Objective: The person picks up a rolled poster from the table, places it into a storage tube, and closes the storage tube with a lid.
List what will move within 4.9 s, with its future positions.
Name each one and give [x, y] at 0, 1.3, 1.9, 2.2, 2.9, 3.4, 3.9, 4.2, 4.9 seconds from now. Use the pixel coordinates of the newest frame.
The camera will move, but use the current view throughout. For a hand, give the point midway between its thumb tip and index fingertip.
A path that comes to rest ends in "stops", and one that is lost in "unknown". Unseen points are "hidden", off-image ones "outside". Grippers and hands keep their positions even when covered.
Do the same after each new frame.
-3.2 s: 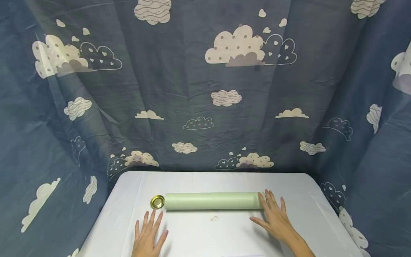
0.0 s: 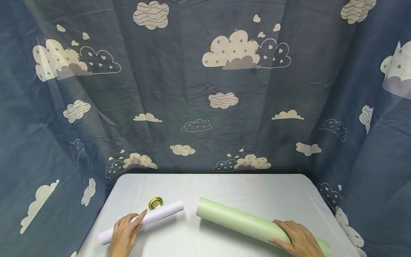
light green storage tube: [260, 228] [252, 227] [248, 226] [245, 227] [241, 228] stops
rolled white poster: [143, 222] [156, 217] [163, 217] [161, 219] [157, 221] [156, 222] [158, 219] stops
left hand: [153, 217] [166, 214] [175, 214] [178, 216] [181, 218] [177, 217] [151, 208] [148, 210] [153, 212]
right hand: [275, 229] [267, 227] [263, 226] [260, 226] [257, 226] stops

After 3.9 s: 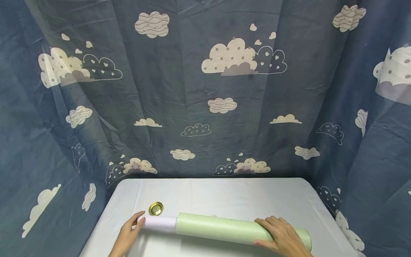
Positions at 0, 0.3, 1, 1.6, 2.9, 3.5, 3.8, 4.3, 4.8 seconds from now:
light green storage tube: [243, 231] [244, 232] [242, 233] [240, 235] [232, 238] [232, 238] [231, 239] [236, 239] [238, 238]
rolled white poster: [158, 223] [159, 223] [161, 225] [165, 227] hidden hidden hidden hidden hidden
left hand: [151, 212] [148, 214] [153, 216] [165, 219] [174, 223] [174, 226] [173, 226] [163, 224] [158, 218]
right hand: [258, 230] [260, 231] [258, 231] [256, 233] [249, 235] [249, 236] [248, 237] [252, 237] [255, 237]

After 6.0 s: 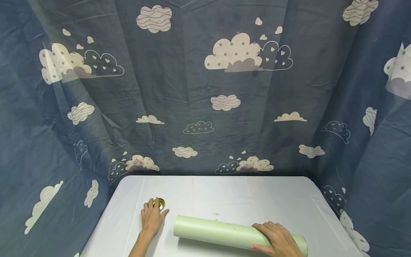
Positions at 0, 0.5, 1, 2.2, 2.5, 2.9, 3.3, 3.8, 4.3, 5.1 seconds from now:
round gold metal lid: [159, 204] [160, 204] [154, 209] [170, 219] [171, 218] [172, 220] [173, 224] [171, 225] [172, 230] hidden
left hand: [169, 202] [169, 201] [165, 204] [177, 213] [178, 213] [181, 215] [182, 218] [181, 220] [180, 224] [184, 220]

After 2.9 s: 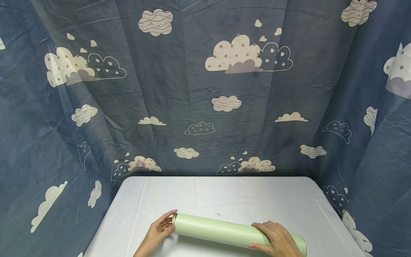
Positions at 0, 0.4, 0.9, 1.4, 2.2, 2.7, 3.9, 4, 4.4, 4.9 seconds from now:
light green storage tube: [239, 235] [239, 238] [238, 234] [239, 236] [240, 235] [236, 238] [226, 235] [225, 234] stops
round gold metal lid: [174, 220] [175, 223] [173, 225] [174, 229] hidden hidden hidden hidden hidden hidden
left hand: [182, 215] [183, 218] [183, 220] [182, 224] [186, 220] [185, 227] [201, 234] stops

